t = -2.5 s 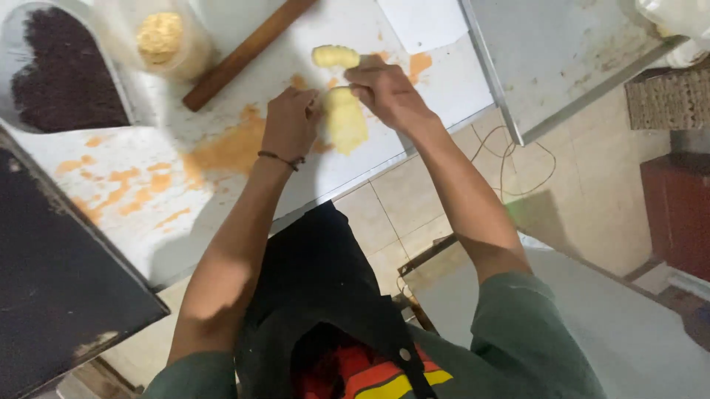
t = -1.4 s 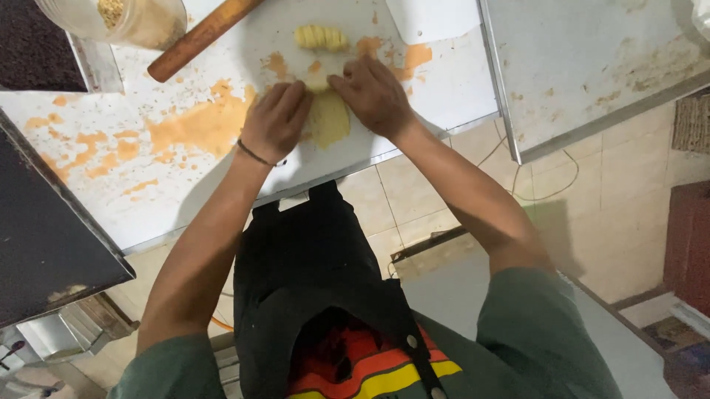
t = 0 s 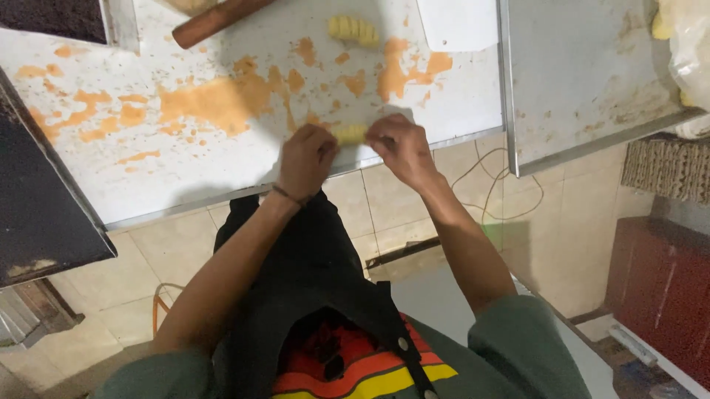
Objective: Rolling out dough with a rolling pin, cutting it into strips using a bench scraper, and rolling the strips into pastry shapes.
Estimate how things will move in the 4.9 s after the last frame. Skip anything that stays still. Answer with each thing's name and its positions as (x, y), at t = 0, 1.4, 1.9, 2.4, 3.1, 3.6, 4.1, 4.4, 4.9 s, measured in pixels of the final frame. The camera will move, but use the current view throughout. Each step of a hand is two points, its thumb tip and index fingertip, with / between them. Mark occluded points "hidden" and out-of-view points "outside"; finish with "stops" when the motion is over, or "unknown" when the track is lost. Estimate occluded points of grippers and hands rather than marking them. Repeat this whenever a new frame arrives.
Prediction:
yellow dough roll: (349, 134) outside outside outside stops
yellow dough roll: (353, 30) (353, 30) (353, 30) (353, 30) (353, 30) (350, 46) (246, 139) outside outside
left hand: (338, 145)/(334, 138) outside outside outside outside (337, 58)/(340, 39) (222, 140)/(220, 113) outside outside
right hand: (371, 136)/(370, 128) outside outside outside outside (357, 58)/(361, 29) (241, 161)/(240, 124) outside outside

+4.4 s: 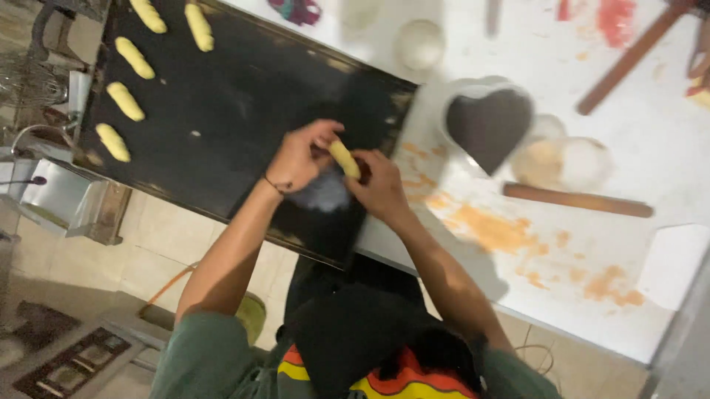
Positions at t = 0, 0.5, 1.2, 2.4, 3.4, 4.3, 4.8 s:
yellow dough roll: (344, 158) (249, 50) (249, 50) hidden hidden hidden hidden
wooden rolling pin: (577, 199) (577, 199) (577, 199) (577, 199) (577, 199) (577, 199) (564, 188)
yellow dough piece: hidden hidden hidden hidden (575, 292) (511, 255) (480, 237)
yellow dough piece: hidden hidden hidden hidden (566, 298) (541, 259) (529, 254)
left hand: (334, 163)/(344, 132) (212, 34)/outside (247, 119)/(253, 109) (602, 340)/(610, 328) (576, 294)/(584, 272) (481, 232)/(480, 228) (513, 194)/(522, 183)
right hand: (350, 182)/(356, 155) (238, 65)/(262, 34) (248, 136)/(253, 128) unknown

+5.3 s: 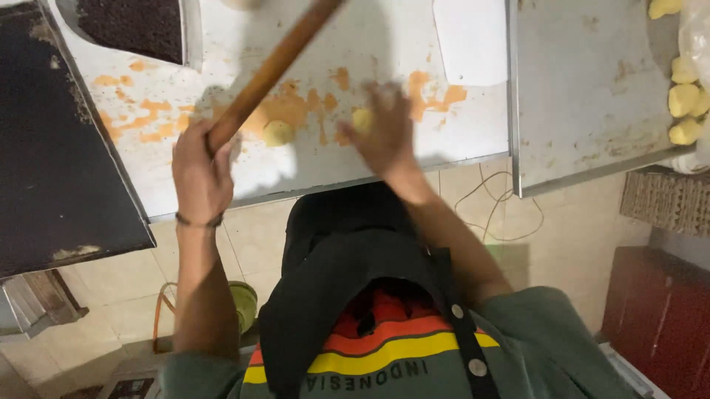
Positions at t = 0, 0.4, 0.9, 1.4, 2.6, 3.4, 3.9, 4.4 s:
wooden rolling pin: (274, 67) (234, 111) (223, 79) (300, 98) (323, 105) (324, 117) (320, 61) (327, 119)
yellow dough piece: (277, 133) (277, 133) (306, 117) (296, 99) stops
left hand: (227, 145)/(220, 122) (200, 186)/(183, 169) (188, 180)/(172, 165) (245, 160)/(233, 141) (277, 79)/(268, 80) (281, 99)/(269, 101) (274, 72)/(258, 71) (284, 79)/(255, 49)
right hand: (348, 118)/(380, 75) (300, 141)/(323, 102) (301, 161)/(291, 123) (326, 150)/(342, 98) (370, 70)/(386, 57) (359, 84)/(380, 77) (359, 50)/(380, 43) (370, 61)/(382, 43)

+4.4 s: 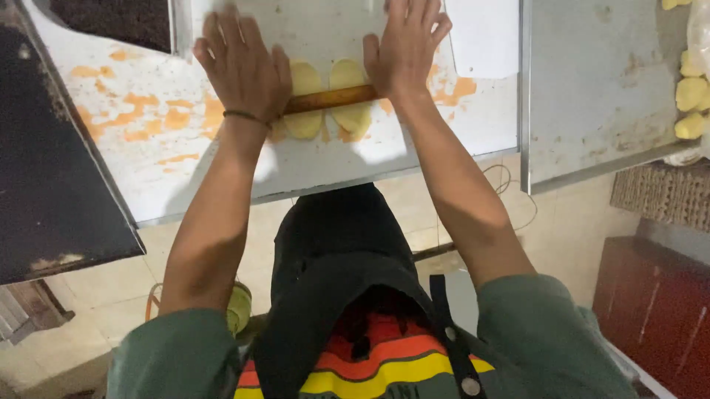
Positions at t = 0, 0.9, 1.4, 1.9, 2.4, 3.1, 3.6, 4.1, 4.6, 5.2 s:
wooden rolling pin: (327, 99) (322, 40) (324, 26) (331, 102) (333, 51) (319, 2) stops
yellow dough piece: (302, 99) (302, 99) (302, 99) (302, 99) (302, 99) (299, 119) (199, 180) (118, 111) (138, 119) (148, 112)
left hand: (280, 52)/(245, 15) (254, 10)/(251, 4) (271, 16)/(258, 31) (293, 72)/(260, 16) (288, 43)/(278, 24) (289, 65)/(294, 61) (213, 173)/(215, 164) (128, 149)/(132, 151) (135, 184)/(142, 175) (166, 198)/(165, 173)

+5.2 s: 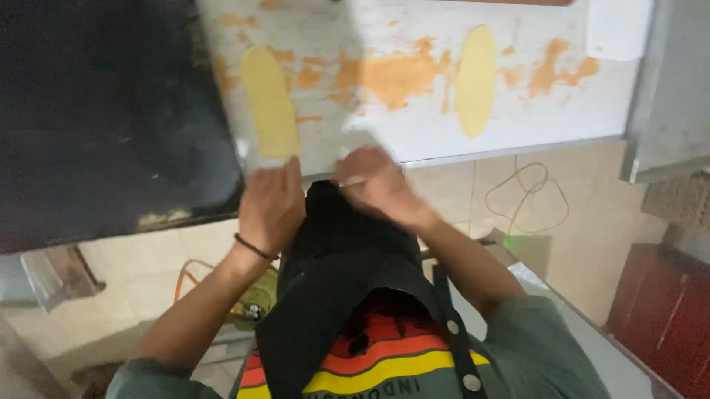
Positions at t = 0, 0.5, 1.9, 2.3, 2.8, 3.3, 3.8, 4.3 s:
wooden rolling pin: (516, 2) (516, 2) (516, 2) (516, 2) (516, 2) (530, 5) (529, 24) (457, 68)
yellow dough piece: (475, 81) (469, 88) (323, 82) (321, 90) stops
left hand: (293, 181)/(294, 156) (437, 66)/(446, 37) (319, 139)/(325, 137) (313, 160)/(318, 150) (344, 179)/(343, 163) (476, 49)/(503, 5) (499, 63)/(499, 36) (426, 135)/(428, 106)
right hand: (346, 175)/(341, 166) (471, 65)/(481, 59) (343, 131)/(335, 130) (349, 151)/(340, 140) (370, 181)/(370, 162) outside outside (682, 89)/(667, 73)

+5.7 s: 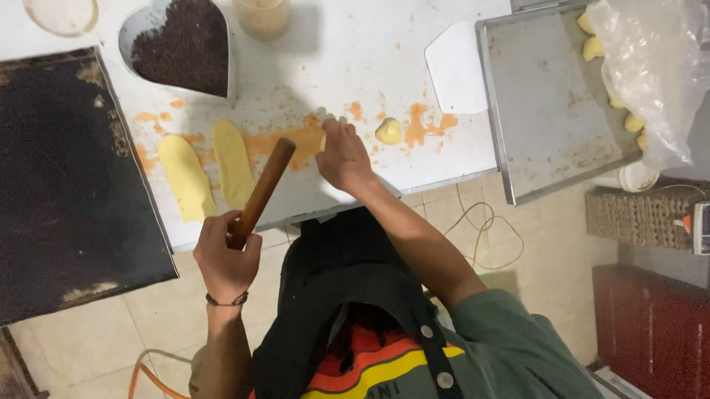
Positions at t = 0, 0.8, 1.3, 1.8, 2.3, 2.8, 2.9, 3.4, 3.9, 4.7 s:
wooden rolling pin: (260, 195) (268, 180) (280, 168) (280, 155) (355, 132) (342, 103) (345, 142) (344, 112) (349, 122) (349, 116)
yellow dough piece: (388, 131) (388, 131) (388, 131) (379, 129) (390, 94) stops
left hand: (244, 235)/(241, 212) (252, 221)/(250, 199) (268, 209)/(265, 184) (278, 192)/(277, 169) (329, 121)/(321, 90) (306, 95)/(294, 98) (313, 119)/(295, 120) (307, 93)/(290, 97) (308, 111)/(297, 113) (315, 94)/(294, 63)
right hand: (318, 156)/(323, 126) (329, 141)/(347, 106) (337, 143)/(366, 105) (371, 147)/(382, 97) (401, 91)/(415, 89) (384, 83)/(393, 88) (387, 97)/(398, 98) (388, 74)/(399, 73) (397, 86)/(405, 87) (391, 72)/(399, 43)

